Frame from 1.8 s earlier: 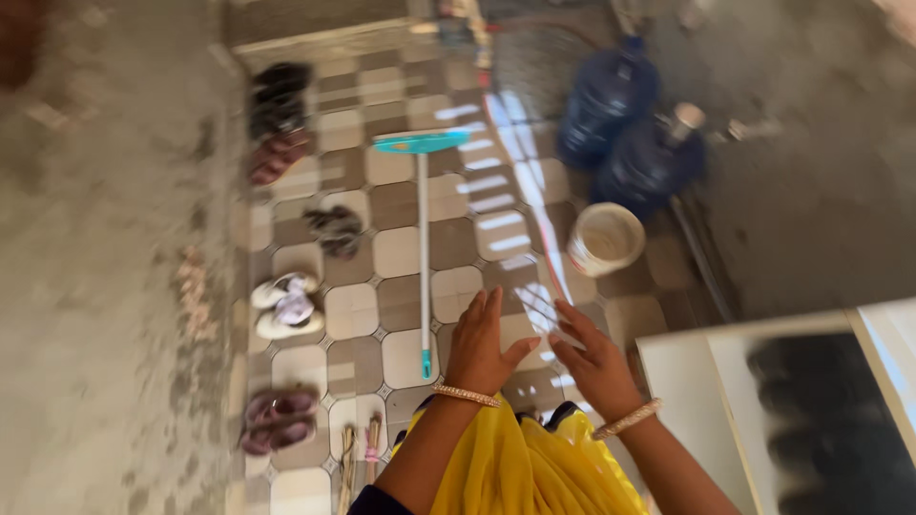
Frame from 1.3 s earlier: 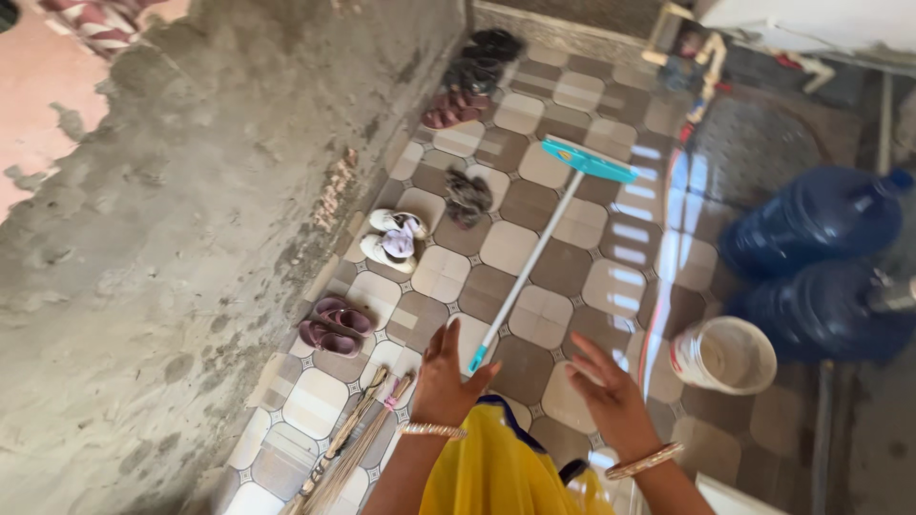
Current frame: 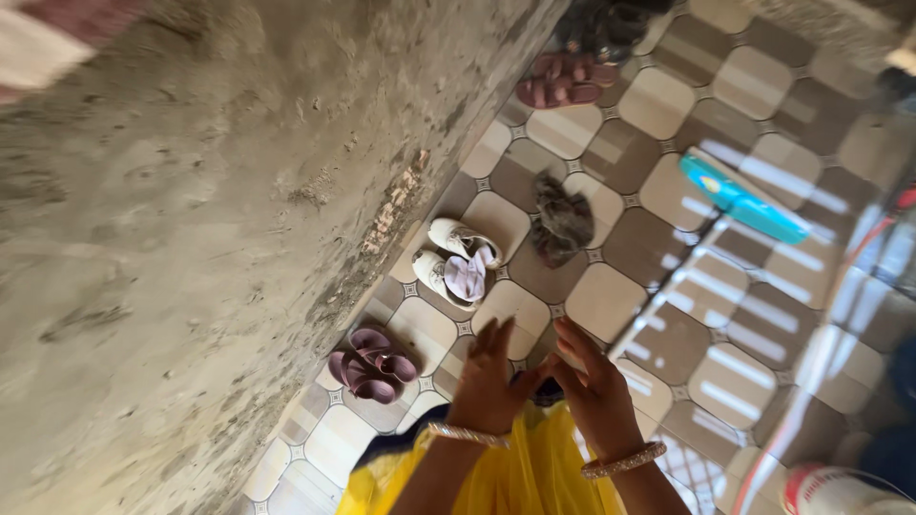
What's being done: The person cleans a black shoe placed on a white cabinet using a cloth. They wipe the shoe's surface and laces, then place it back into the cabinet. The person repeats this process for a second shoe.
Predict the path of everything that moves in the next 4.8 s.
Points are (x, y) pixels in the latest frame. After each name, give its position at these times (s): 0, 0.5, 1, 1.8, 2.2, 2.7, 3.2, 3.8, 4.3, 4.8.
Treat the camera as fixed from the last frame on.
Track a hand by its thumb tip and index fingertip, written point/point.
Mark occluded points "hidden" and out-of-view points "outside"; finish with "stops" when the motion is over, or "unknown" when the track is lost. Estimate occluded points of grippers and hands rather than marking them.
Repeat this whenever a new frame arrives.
pale lilac cloth: (464, 275) (464, 275) (439, 257) (490, 274) (568, 324) (663, 481) (674, 365) (746, 465) (708, 429) (726, 454)
left hand: (543, 368)/(506, 317) (492, 294)/(484, 268) (473, 272)/(475, 251) (488, 301)/(480, 282) (545, 347)/(541, 305) (595, 387)/(566, 330) (606, 353)/(603, 335) (663, 437)/(685, 374) (661, 419)/(695, 395) (674, 459)/(691, 397)
right hand: (553, 364)/(560, 325) (494, 287)/(497, 269) (501, 267)/(501, 252) (540, 310)/(551, 283) (578, 387)/(580, 309) (732, 416)/(691, 388) (766, 328)/(723, 328) (811, 471)/(797, 354) (760, 443)/(753, 385) (761, 463)/(775, 396)

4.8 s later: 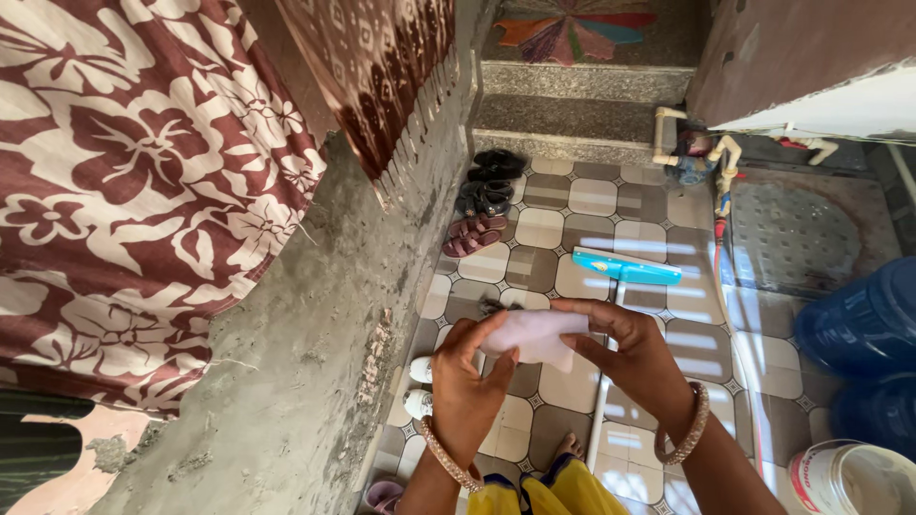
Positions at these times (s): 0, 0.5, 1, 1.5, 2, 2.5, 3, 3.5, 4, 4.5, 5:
pale lilac cloth: (535, 338) (532, 360) (522, 359) (524, 346) (542, 347) (546, 343) (550, 347) (562, 393) (564, 380) (551, 383) (567, 384)
left hand: (513, 351)/(504, 311) (520, 358)/(518, 333) (477, 347)/(486, 330) (479, 341)/(438, 307) (522, 343)/(523, 337) (537, 348)/(536, 342) (531, 373)/(552, 344) (546, 376)/(553, 339) (559, 372)/(551, 357) (525, 336)/(532, 326) (540, 363)/(558, 340)
right hand: (565, 344)/(555, 305) (531, 361)/(516, 339) (591, 326)/(544, 336) (562, 339)/(549, 315) (558, 372)/(540, 325) (563, 353)/(548, 320) (550, 353)/(542, 331) (573, 347)/(550, 330) (558, 350)/(548, 318) (550, 402)/(543, 376) (561, 349)/(545, 353)

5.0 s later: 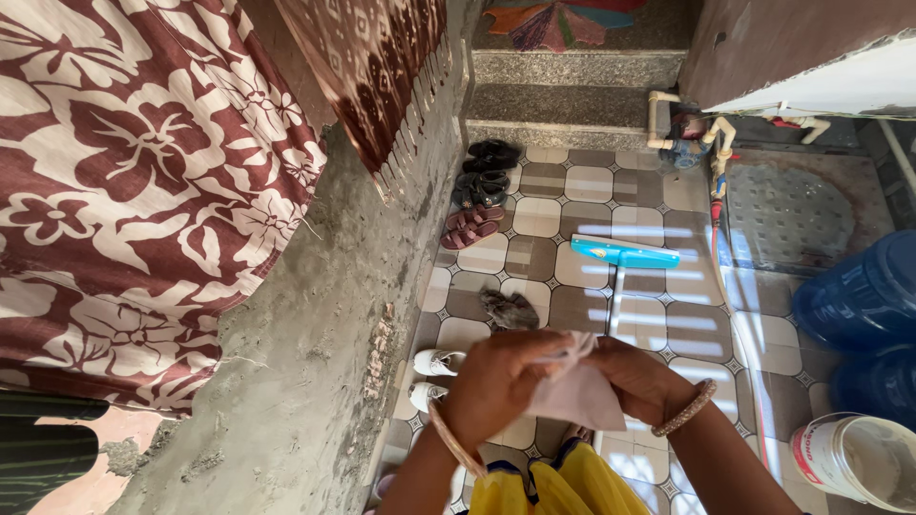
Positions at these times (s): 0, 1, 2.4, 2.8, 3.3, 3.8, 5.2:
pale lilac cloth: (575, 386) (570, 346) (558, 355) (577, 359) (622, 392) (720, 403) (790, 461)
left hand: (548, 365)/(566, 341) (572, 403)/(589, 372) (551, 356)/(540, 338) (568, 360)/(557, 340) (619, 379)/(610, 370) (706, 370)/(703, 363) (778, 437)/(804, 431)
right hand: (568, 351)/(552, 355) (611, 323)/(579, 326) (609, 349)/(603, 336) (638, 358)/(630, 349) (658, 402)/(654, 346) (773, 399)/(741, 363) (803, 479)/(815, 458)

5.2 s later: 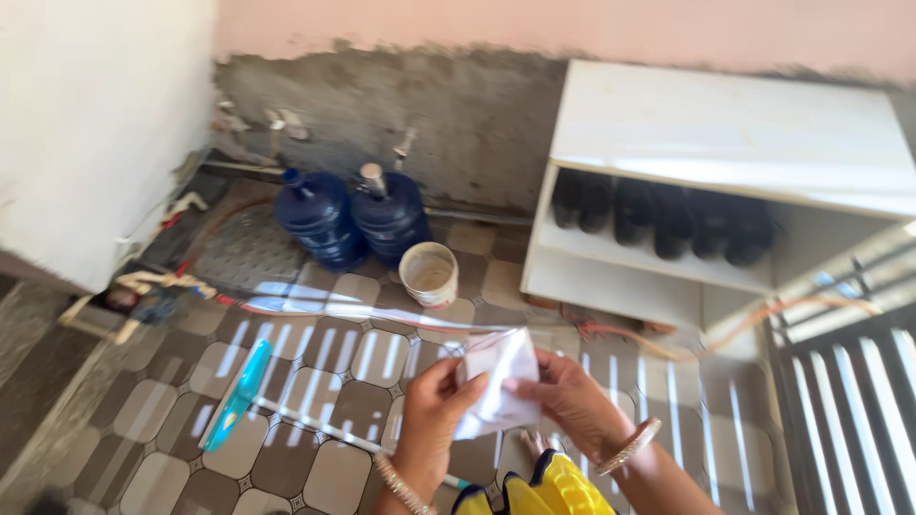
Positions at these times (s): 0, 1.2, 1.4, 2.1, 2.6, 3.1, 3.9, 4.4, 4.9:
pale lilac cloth: (498, 381) (772, 312) (802, 293) (717, 243) (675, 248) (667, 253) (793, 189) (776, 175) (759, 145)
black lace-up shoe: hidden (730, 246) (730, 246) (730, 246) (686, 274) (650, 296) (815, 258) (785, 135) (756, 144)
left hand: (481, 382)/(480, 359) (760, 339)/(772, 314) (827, 346)/(807, 302) (720, 267)/(715, 258) (676, 262)/(674, 259) (668, 267)/(667, 263) (800, 213)/(795, 199) (785, 199)/(772, 185) (769, 163)/(754, 160)
right hand: (509, 383)/(498, 362) (775, 328)/(776, 312) (808, 318)/(809, 297) (727, 258)/(719, 254) (642, 299)/(641, 298) (652, 286)/(656, 288) (839, 271)/(858, 278) (789, 171)/(804, 179) (739, 187)/(747, 188)

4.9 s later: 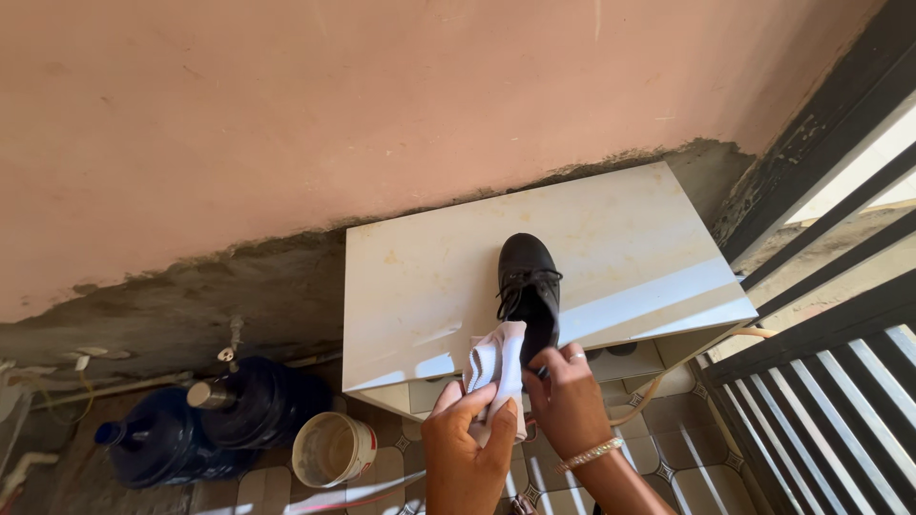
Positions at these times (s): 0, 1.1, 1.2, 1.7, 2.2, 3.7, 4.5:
pale lilac cloth: (497, 369) (509, 348) (510, 343) (535, 332) (543, 325) hidden hidden
left hand: (509, 405)/(501, 386) (524, 376)/(511, 370) (523, 365)/(518, 359) (531, 328)/(529, 353) (551, 346)/(543, 352) (542, 329)/(536, 331) (548, 327)/(546, 327)
right hand: (522, 374)/(534, 367) (544, 293)/(523, 274) (546, 293)/(529, 285) (544, 291)/(525, 288) stops

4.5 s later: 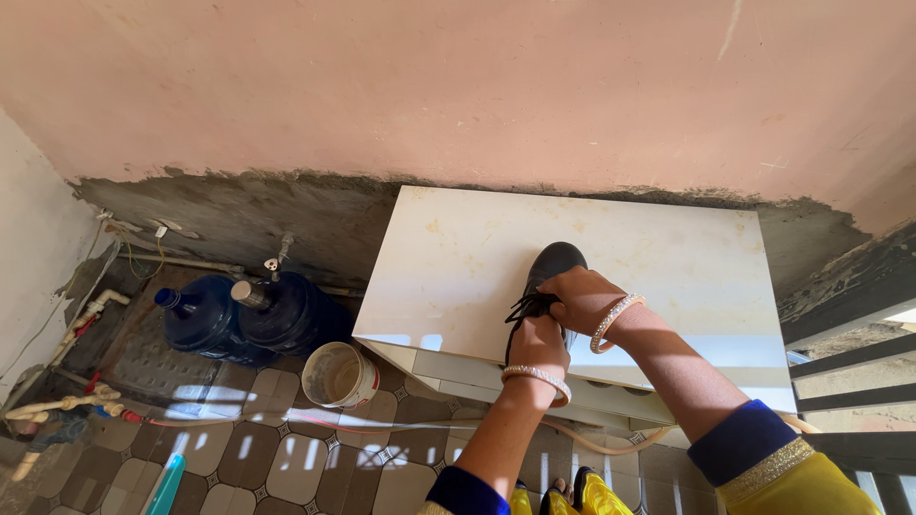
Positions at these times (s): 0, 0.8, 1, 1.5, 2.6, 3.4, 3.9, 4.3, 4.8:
left hand: (554, 339)/(553, 339) (554, 342)/(546, 324) (545, 353)/(543, 325) (541, 368)/(532, 344) (573, 339)/(559, 325) (581, 324)/(568, 332) (576, 326)/(568, 324) (557, 326)/(563, 315) (561, 331)/(550, 329)

